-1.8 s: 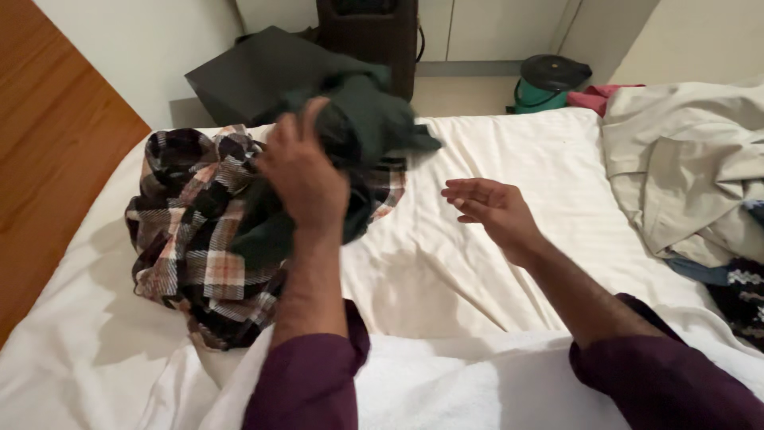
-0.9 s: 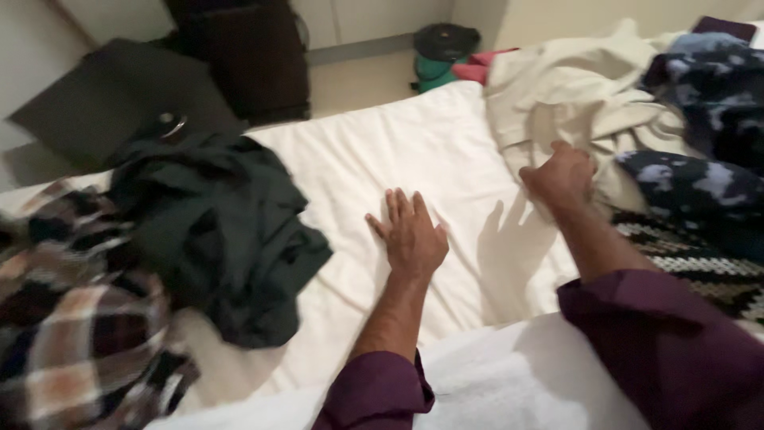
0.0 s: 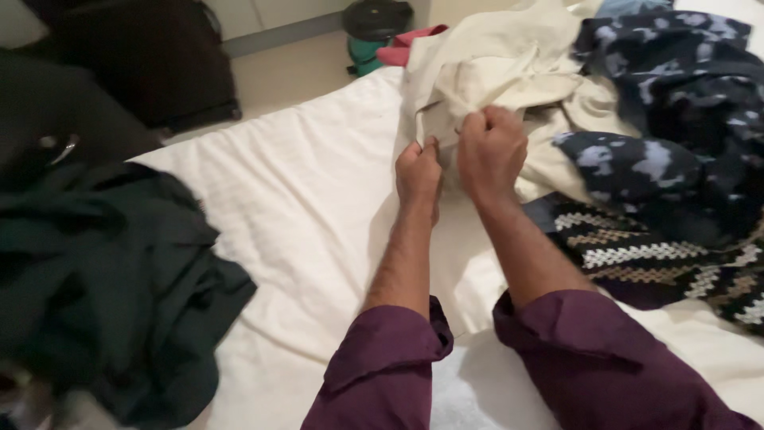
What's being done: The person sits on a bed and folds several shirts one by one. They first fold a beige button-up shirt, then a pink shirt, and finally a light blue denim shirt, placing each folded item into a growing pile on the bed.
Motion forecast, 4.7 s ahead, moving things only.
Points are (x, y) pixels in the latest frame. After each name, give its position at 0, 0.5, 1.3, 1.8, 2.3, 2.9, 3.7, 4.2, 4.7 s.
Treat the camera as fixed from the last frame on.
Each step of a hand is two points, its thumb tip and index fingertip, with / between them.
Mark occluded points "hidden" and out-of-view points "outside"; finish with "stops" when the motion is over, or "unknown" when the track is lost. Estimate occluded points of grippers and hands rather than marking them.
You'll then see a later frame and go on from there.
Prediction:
dark green shirt: (107, 281) (107, 281) (20, 307) (13, 323) outside stops
beige button-up shirt: (501, 96) (361, 174) (316, 242) (320, 244) (309, 249) (313, 266) (104, 305) (268, 284) (264, 308)
left hand: (432, 142)/(441, 156) (231, 181)/(254, 163) (127, 276)/(146, 279) (175, 293)/(128, 288) (290, 301)/(227, 263) (278, 267)/(275, 257) (40, 233)/(44, 181) (298, 324)/(311, 296) (272, 320)/(251, 285)
right hand: (477, 115)/(474, 125) (307, 202)/(296, 178) (327, 319)/(327, 243) (309, 265)/(320, 254) (313, 251)/(311, 238) (273, 359)/(291, 343) (308, 181)/(301, 176) (326, 283)/(340, 252) (307, 245)/(281, 207)

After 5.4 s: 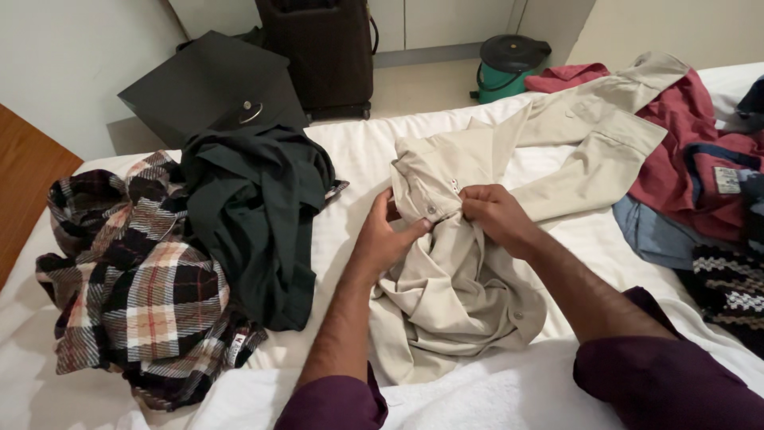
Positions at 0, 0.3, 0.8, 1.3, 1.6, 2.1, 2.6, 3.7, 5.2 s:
left hand: (427, 222)/(401, 191) (421, 195)/(419, 188) (426, 206)/(422, 199) (447, 210)/(435, 219) (448, 211)/(441, 218) (439, 215)/(432, 224) (442, 218)/(437, 227) (441, 201)/(442, 203) (439, 206)/(425, 224)
right hand: (464, 209)/(464, 221) (454, 210)/(450, 182) (437, 210)/(443, 199) (454, 216)/(461, 209) (469, 205)/(465, 213) (447, 215)/(450, 207) (447, 218)/(454, 210) (455, 204)/(439, 213) (441, 215)/(436, 200)

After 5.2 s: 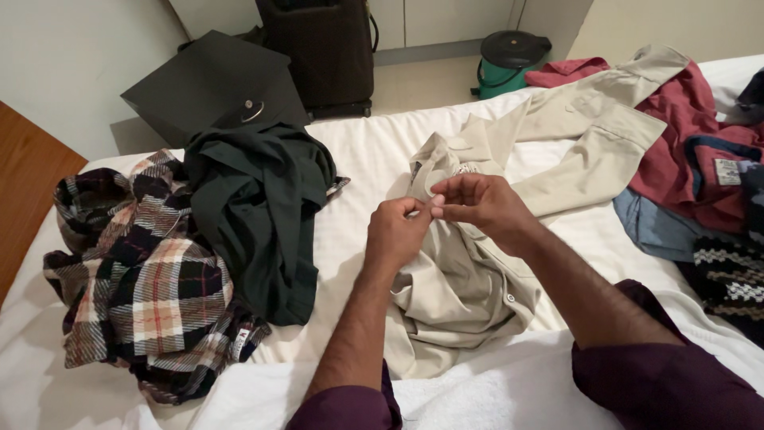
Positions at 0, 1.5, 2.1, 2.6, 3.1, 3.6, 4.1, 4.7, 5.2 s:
left hand: (439, 200)/(425, 219) (417, 217)/(426, 208) (418, 219)/(420, 190) (434, 216)/(430, 212) (433, 217)/(425, 216) (428, 219)/(428, 219) (432, 221)/(424, 224) (435, 222)/(428, 222) (428, 217)/(430, 211)
right hand: (441, 210)/(435, 194) (468, 199)/(468, 206) (482, 164)/(476, 171) (431, 218)/(435, 197) (438, 217)/(441, 211) (442, 215)/(439, 221) (438, 222)/(438, 213) (446, 216)/(448, 219) (455, 210)/(459, 216)

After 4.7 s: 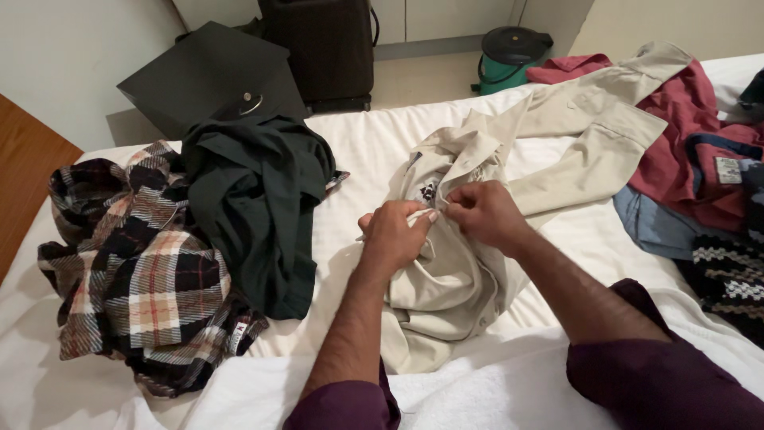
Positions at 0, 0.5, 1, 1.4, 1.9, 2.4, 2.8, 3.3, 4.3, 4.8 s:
beige button-up shirt: (456, 231) (457, 230) (455, 220) (456, 220) (455, 223) (454, 223) (454, 223) (451, 221) (452, 223) (451, 216)
left hand: (437, 216)/(430, 216) (431, 211)/(432, 205) (368, 183)/(364, 160) (432, 223)/(435, 204) (435, 203)/(439, 200) (432, 202)/(434, 193) (437, 199)/(429, 195) (434, 199)/(427, 201) (439, 203)/(428, 203) (394, 175)/(387, 158)
right hand: (448, 210)/(450, 213) (457, 204)/(460, 211) (499, 145)/(495, 151) (482, 151)/(480, 149) (436, 199)/(455, 207) (441, 205)/(451, 208) (449, 195)/(454, 190) (446, 195)/(454, 196) (448, 200)/(451, 208) (480, 154)/(480, 159)

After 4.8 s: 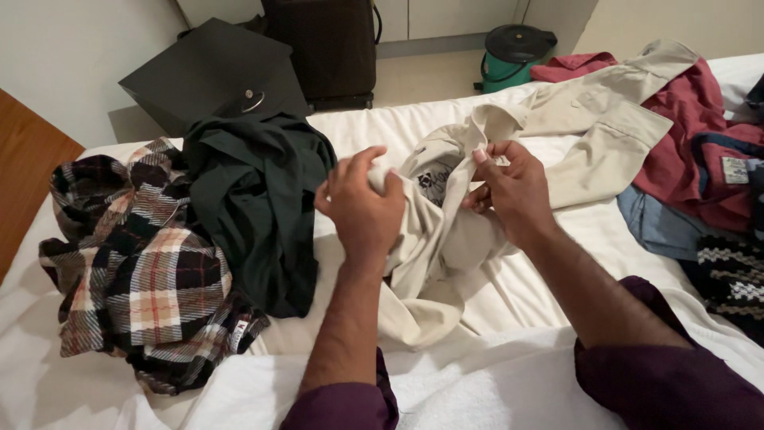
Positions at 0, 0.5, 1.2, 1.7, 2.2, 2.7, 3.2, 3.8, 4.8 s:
beige button-up shirt: (451, 215) (458, 215) (428, 197) (448, 205) (445, 206) (435, 220) (450, 227) (456, 232) (459, 232)
left hand: (394, 174)/(387, 157) (434, 235)/(438, 219) (349, 160)/(367, 137) (393, 203)/(395, 195) (392, 208)/(395, 201) (343, 183)/(356, 176) (381, 202)/(387, 202) (430, 222)/(430, 211) (430, 216)/(422, 222)
right hand: (481, 153)/(481, 158) (476, 152)/(475, 154) (409, 229)/(428, 196) (398, 259)/(415, 212) (480, 184)/(463, 161) (480, 202)/(462, 185) (472, 228)/(463, 210) (435, 208)/(439, 200) (438, 219)/(444, 225)

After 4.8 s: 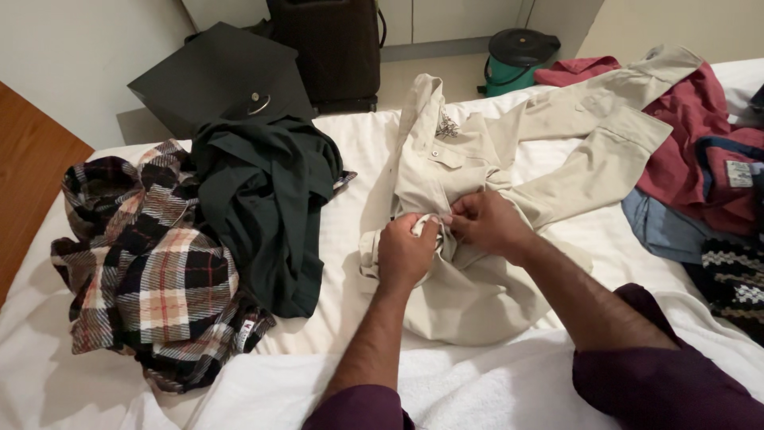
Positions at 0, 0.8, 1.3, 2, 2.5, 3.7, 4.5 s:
beige button-up shirt: (466, 233) (464, 233) (465, 224) (461, 218) (463, 221) (458, 214) (458, 213)
left hand: (437, 217)/(429, 222) (441, 224)/(439, 227) (436, 226)/(442, 228) (444, 234)/(436, 224) (451, 258)/(441, 246) (436, 234)/(413, 247) (427, 239)/(417, 247)
right hand: (444, 219)/(451, 226) (446, 225)/(450, 227) (446, 225)/(448, 231) (457, 205)/(459, 207) (461, 195)/(461, 196) (440, 233)/(443, 225) (439, 232)/(442, 241)

